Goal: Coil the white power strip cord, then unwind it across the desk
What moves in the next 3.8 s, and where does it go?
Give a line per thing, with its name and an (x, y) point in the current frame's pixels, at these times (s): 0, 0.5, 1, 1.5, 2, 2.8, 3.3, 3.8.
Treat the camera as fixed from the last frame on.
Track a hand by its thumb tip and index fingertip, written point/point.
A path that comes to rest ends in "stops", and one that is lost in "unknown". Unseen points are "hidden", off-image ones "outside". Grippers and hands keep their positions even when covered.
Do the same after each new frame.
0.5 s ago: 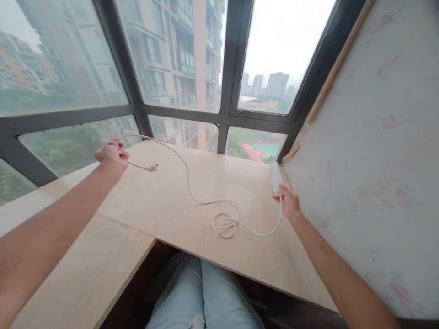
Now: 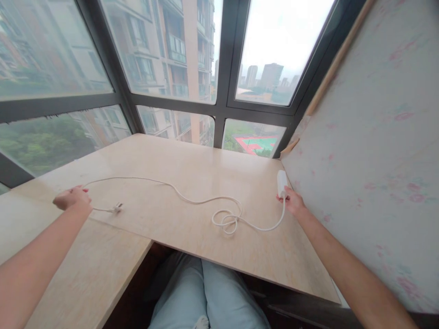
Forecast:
white power strip with cord: (282, 183) (290, 156) (263, 185) (278, 185) (286, 177) (269, 171) (277, 194) (286, 213)
right hand: (282, 186)/(286, 189) (287, 166)/(291, 167) (268, 187)/(266, 189) (283, 191)/(280, 191) (291, 184)/(289, 183) (277, 183)/(276, 181) (278, 200)/(278, 196) (275, 217)/(277, 212)

